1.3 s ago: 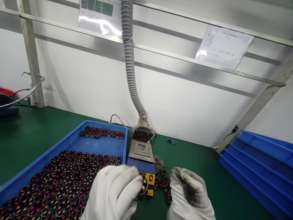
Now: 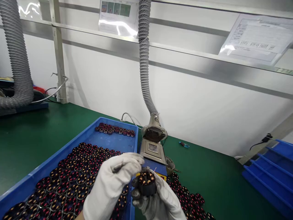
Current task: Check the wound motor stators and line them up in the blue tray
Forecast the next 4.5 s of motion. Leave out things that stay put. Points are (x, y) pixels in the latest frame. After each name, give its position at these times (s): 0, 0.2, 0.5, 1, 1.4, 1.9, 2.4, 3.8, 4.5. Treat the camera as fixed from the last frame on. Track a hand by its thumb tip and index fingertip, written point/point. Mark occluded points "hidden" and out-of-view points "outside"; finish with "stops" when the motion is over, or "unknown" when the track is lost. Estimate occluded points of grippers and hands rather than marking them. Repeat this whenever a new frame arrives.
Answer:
black stator with copper windings: (147, 183) (149, 183) (145, 184) (144, 179) (143, 178) (148, 179) (151, 183) (149, 182) (149, 190)
left hand: (137, 164)/(141, 170) (145, 199)/(158, 172) (140, 168)/(143, 174) (131, 169)/(137, 160) (129, 170)/(137, 171) (125, 162)/(132, 163) (155, 210)/(158, 172) (136, 183)/(144, 175) (135, 185)/(145, 187)
right hand: (154, 181)/(141, 169) (158, 178)/(149, 169) (152, 182)/(143, 169) (149, 177)/(142, 166) (150, 178)/(144, 165) (157, 180)/(145, 166) (157, 175)/(148, 168) (157, 181)/(146, 165) (161, 191)/(147, 170)

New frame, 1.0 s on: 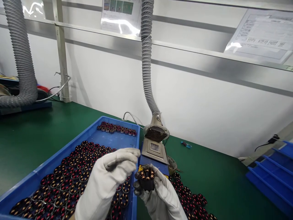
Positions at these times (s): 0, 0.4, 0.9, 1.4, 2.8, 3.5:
black stator with copper windings: (147, 178) (147, 178) (152, 179) (155, 183) (153, 182) (153, 190)
left hand: (135, 168)/(140, 160) (133, 170)/(140, 171) (128, 161)/(136, 162) (158, 211)/(162, 172) (140, 182)/(148, 175) (139, 185)/(149, 187)
right hand: (153, 177)/(145, 165) (153, 178)/(147, 165) (161, 181)/(148, 165) (161, 175)/(151, 168) (161, 181)/(150, 165) (165, 192)/(151, 170)

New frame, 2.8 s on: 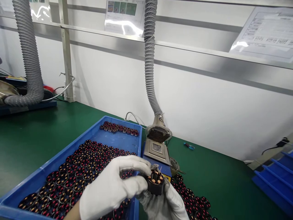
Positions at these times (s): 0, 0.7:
black stator with copper windings: (156, 182) (156, 190)
left hand: (143, 182)/(150, 175) (142, 184)/(152, 187)
right hand: (164, 181)/(152, 165) (168, 192)/(153, 171)

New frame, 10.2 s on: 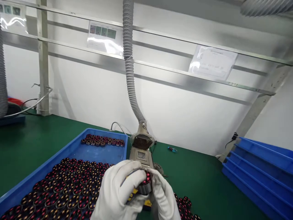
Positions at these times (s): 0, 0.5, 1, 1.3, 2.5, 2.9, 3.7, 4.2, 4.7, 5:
grey stator with red windings: (145, 182) (139, 189) (137, 185) (134, 177) (133, 184) (130, 182) (134, 182) (133, 184) (130, 183) (130, 184)
left hand: (141, 188)/(143, 173) (137, 190)/(140, 182) (134, 186)/(135, 182) (130, 180)/(134, 171) (132, 198)/(139, 171) (122, 174)/(125, 166) (118, 170)/(121, 167) (132, 205)/(134, 174) (117, 169)/(120, 165) (121, 183)/(127, 185)
right hand: (152, 172)/(140, 167) (161, 181)/(155, 183) (167, 181)/(166, 176) (133, 183)/(134, 166) (135, 178)/(131, 172) (133, 181)/(131, 170) (141, 179)/(131, 172) (141, 177)/(133, 172) (136, 178)/(127, 173) (135, 182)/(130, 170)

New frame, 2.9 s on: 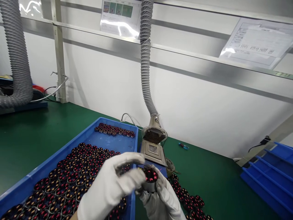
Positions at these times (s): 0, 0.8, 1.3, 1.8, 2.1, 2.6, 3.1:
left hand: (141, 170)/(145, 162) (138, 165)/(140, 163) (154, 205)/(156, 172) (137, 165)/(140, 161) (141, 180)/(149, 184) (140, 183)/(149, 189) (141, 162)/(145, 163)
right hand: (152, 179)/(148, 165) (162, 178)/(149, 168) (162, 177)/(152, 169) (158, 178)/(146, 169) (157, 181)/(148, 166) (154, 182)/(152, 167) (146, 184)/(155, 184)

